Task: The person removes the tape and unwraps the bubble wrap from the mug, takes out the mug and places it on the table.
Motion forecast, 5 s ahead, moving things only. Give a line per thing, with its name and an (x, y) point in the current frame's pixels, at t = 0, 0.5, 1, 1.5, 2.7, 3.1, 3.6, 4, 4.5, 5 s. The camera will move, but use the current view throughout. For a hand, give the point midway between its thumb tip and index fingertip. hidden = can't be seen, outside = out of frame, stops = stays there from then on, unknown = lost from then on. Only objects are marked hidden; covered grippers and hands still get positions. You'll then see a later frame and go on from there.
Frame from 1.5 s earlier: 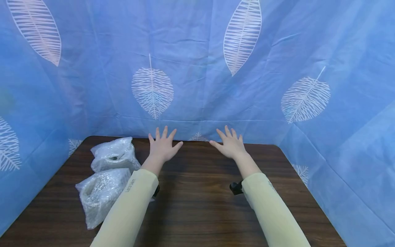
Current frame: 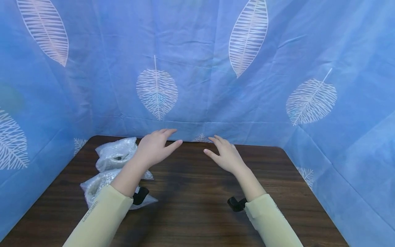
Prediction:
bubble wrap sheet: (99, 188) (99, 188) (99, 188) (99, 188) (99, 188) (99, 188) (117, 199) (117, 200) stops
left hand: (184, 136) (173, 139) (148, 145) (124, 152) (104, 171) (106, 179) (105, 185) (105, 187) (105, 190) (105, 193)
right hand: (211, 144) (204, 150) (194, 160) (178, 167) (151, 191) (149, 192) (143, 193) (141, 193) stops

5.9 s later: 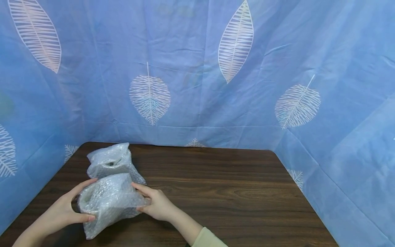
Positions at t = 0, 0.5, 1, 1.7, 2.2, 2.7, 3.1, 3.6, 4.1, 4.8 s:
bubble wrap sheet: (112, 201) (116, 199) (126, 197) (145, 190) (163, 182) (176, 176) (184, 170) (192, 169) (195, 171) (196, 174)
cream ceramic mug: (106, 199) (109, 197) (120, 194) (138, 186) (156, 178) (170, 172) (178, 167) (187, 167) (190, 170) (191, 173)
left hand: (101, 193) (106, 191) (116, 190) (136, 185) (154, 177) (168, 171) (176, 167) (186, 166) (189, 167) (190, 169)
right hand: (138, 196) (143, 195) (154, 192) (171, 186) (187, 180) (199, 175) (206, 170) (213, 168) (215, 170) (215, 173)

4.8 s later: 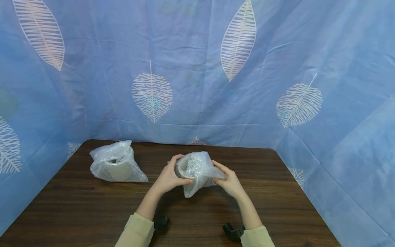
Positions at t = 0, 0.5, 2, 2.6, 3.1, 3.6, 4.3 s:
left hand: (193, 167) (194, 168) (189, 162) (186, 158) (189, 161) stops
right hand: (217, 171) (217, 172) (220, 172) (211, 169) (201, 173) (195, 173) (194, 173)

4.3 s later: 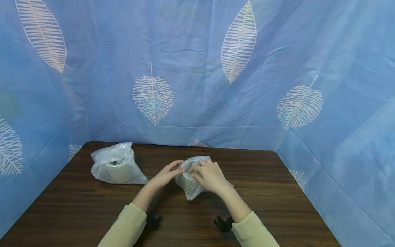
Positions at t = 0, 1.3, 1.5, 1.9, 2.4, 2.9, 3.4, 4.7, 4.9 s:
bubble wrap sheet: (193, 177) (193, 178) (194, 177) (195, 177) (198, 177) (200, 176) (202, 174) stops
right hand: (194, 175) (197, 174) (201, 172) (204, 169) (213, 163) (222, 158) (232, 160) (229, 174) (221, 174)

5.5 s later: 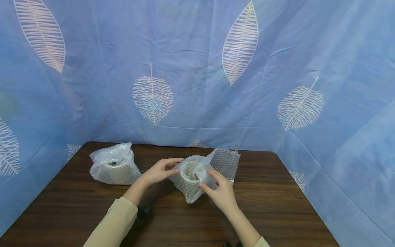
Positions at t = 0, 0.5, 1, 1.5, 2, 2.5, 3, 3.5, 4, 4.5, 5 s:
left hand: (186, 165) (187, 161) (186, 156) (176, 153) (171, 152) (171, 157) (173, 158) (177, 158) (183, 161) (186, 166) (187, 167)
right hand: (207, 177) (206, 177) (206, 178) (206, 178) (206, 177) (207, 175) (208, 174) (211, 174) (221, 172) (229, 169) (233, 170)

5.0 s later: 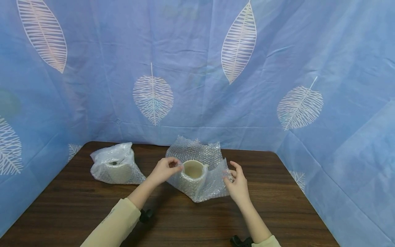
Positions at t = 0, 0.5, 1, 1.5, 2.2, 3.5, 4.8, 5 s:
bubble wrap sheet: (197, 171) (198, 172) (198, 172) (198, 174) (197, 178) (195, 183) (195, 186) (195, 187)
left hand: (187, 166) (185, 166) (181, 168) (173, 174) (167, 181) (177, 186) (178, 191) (177, 192)
right hand: (232, 169) (234, 169) (237, 169) (239, 172) (242, 178) (226, 193) stops

